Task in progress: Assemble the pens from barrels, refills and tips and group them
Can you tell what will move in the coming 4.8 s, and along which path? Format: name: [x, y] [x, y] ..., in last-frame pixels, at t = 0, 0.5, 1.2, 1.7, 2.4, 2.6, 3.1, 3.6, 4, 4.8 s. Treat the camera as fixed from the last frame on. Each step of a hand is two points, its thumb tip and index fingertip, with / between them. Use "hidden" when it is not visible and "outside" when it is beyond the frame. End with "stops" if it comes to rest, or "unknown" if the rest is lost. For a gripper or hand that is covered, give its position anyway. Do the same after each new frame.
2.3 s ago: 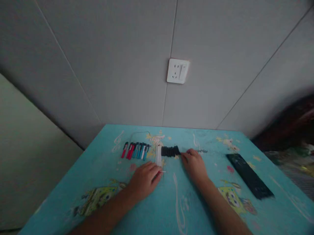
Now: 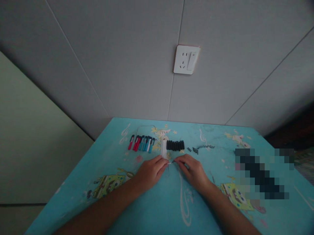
black pen grip section: [183, 145] [183, 145] [183, 145] [183, 145] [183, 145] [183, 145] [185, 148] [191, 147] [180, 154] [178, 154]
left hand: [167, 166]/[170, 165] [168, 168]/[171, 167] [168, 172]/[174, 172] [170, 172]/[173, 170] [171, 172]/[174, 168] [172, 171]/[174, 168] [174, 171]/[174, 167] [171, 156]/[172, 154] stops
right hand: [179, 164]/[175, 162] [176, 167]/[171, 161] [183, 158]/[178, 153] [182, 154]/[178, 147] [185, 151]/[183, 147] [185, 150]/[184, 149] [187, 150]/[185, 148] [194, 151]/[190, 145] [186, 156]/[180, 151] [185, 157]/[179, 152]

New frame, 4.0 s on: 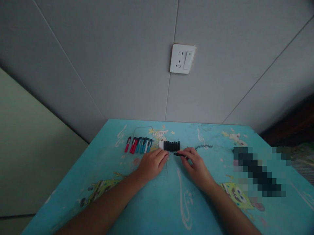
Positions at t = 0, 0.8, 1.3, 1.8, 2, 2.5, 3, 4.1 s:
red pen barrel: hidden hidden hidden hidden hidden hidden [170, 157] [162, 154]
black pen grip section: [179, 155] [176, 155] [174, 160] [171, 159] [173, 158] [173, 161] [176, 157] [168, 165]
left hand: [167, 157]/[169, 155] [167, 158]/[169, 157] [167, 163]/[170, 159] [168, 163]/[170, 159] [169, 164]/[172, 159] [171, 165]/[172, 159] [170, 161]/[172, 155] [159, 149]/[156, 141]
right hand: [184, 157]/[178, 152] [183, 158]/[177, 153] [180, 162]/[174, 158] [178, 162]/[174, 157] [178, 162]/[175, 160] [179, 162]/[178, 164] [183, 159]/[179, 157] [174, 170]/[171, 164]

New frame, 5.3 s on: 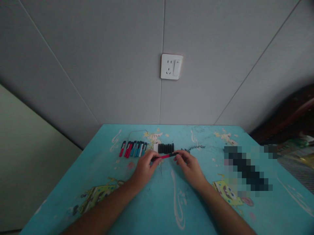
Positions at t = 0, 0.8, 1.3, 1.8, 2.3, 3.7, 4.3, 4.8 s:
red pen barrel: [163, 157] [166, 165] [165, 164] [166, 165] [163, 165] [162, 158] [159, 153] [158, 151]
black pen grip section: [173, 155] [171, 165] [171, 163] [172, 164] [171, 163] [176, 160] [171, 157] [171, 152]
left hand: [161, 159]/[161, 157] [164, 168]/[167, 164] [164, 168]/[166, 165] [164, 169]/[166, 166] [164, 168]/[164, 165] [158, 158]/[157, 155] [154, 152]/[152, 149] [153, 152]/[151, 149]
right hand: [178, 156]/[174, 153] [174, 165]/[170, 161] [172, 166]/[170, 163] [172, 167]/[170, 164] [171, 167]/[169, 163] [176, 162]/[174, 161] [191, 150]/[190, 146] [190, 150]/[189, 149]

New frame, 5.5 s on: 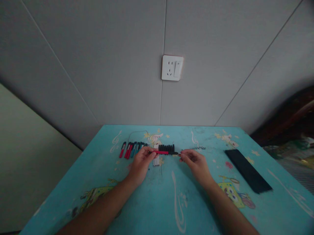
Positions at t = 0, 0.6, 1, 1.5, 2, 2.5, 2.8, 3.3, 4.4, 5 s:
red pen barrel: [160, 153] [162, 154] [162, 155] [160, 156] [157, 155] [155, 152] [159, 148] hidden [181, 152] [174, 143]
black pen grip section: [173, 153] [174, 155] [174, 157] [173, 162] [167, 164] hidden hidden hidden [174, 162] [168, 155]
left hand: [155, 153]/[153, 152] [156, 155]/[153, 147] [156, 155]/[153, 148] [155, 155]/[153, 150] [152, 151]/[154, 147] [155, 147]/[151, 137] [157, 154]/[153, 141] [162, 158]/[165, 156] [170, 167]/[172, 166] [166, 161]/[169, 160]
right hand: [182, 155]/[181, 154] [182, 154]/[178, 156] [182, 155]/[179, 166] [180, 158]/[184, 176] [171, 169]/[170, 178] [157, 160]/[154, 157] [163, 152]/[158, 147] unknown

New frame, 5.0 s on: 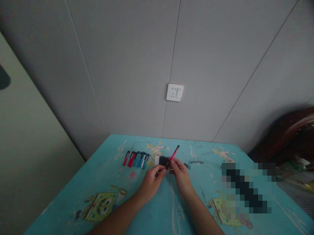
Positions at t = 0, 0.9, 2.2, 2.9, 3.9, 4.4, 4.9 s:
red pen barrel: [174, 154] [209, 144] [207, 145] stops
black pen grip section: [168, 164] hidden [210, 152] stops
blue pen barrel: hidden hidden [148, 158] [149, 158] [151, 156] [152, 157] [159, 163]
left hand: [166, 170]/[169, 170] [168, 177]/[168, 183] [148, 163]/[149, 160] [147, 163]/[149, 161] [147, 161]/[149, 158] [151, 158]/[148, 148] [159, 168]/[160, 159]
right hand: [172, 161]/[169, 159] [209, 149]/[209, 151] [162, 173]/[159, 174] [163, 173]/[161, 176] [161, 149]/[159, 146] [166, 159]/[163, 158] [162, 171]/[158, 168]

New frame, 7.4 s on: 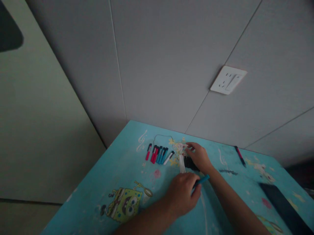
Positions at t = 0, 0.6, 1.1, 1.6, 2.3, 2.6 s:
blue pen barrel: [202, 180] [193, 168] [188, 164] [189, 166] [190, 165] [188, 163]
left hand: [200, 187]/[201, 184] [192, 173]/[194, 169] [188, 169]/[188, 165] [189, 170]/[189, 167] [189, 167]/[190, 163] [187, 166]/[187, 161]
right hand: [188, 150]/[186, 145] [191, 177]/[189, 177] [188, 172]/[188, 175] [188, 176]/[185, 175] [212, 177]/[207, 176] [219, 177]/[212, 174]

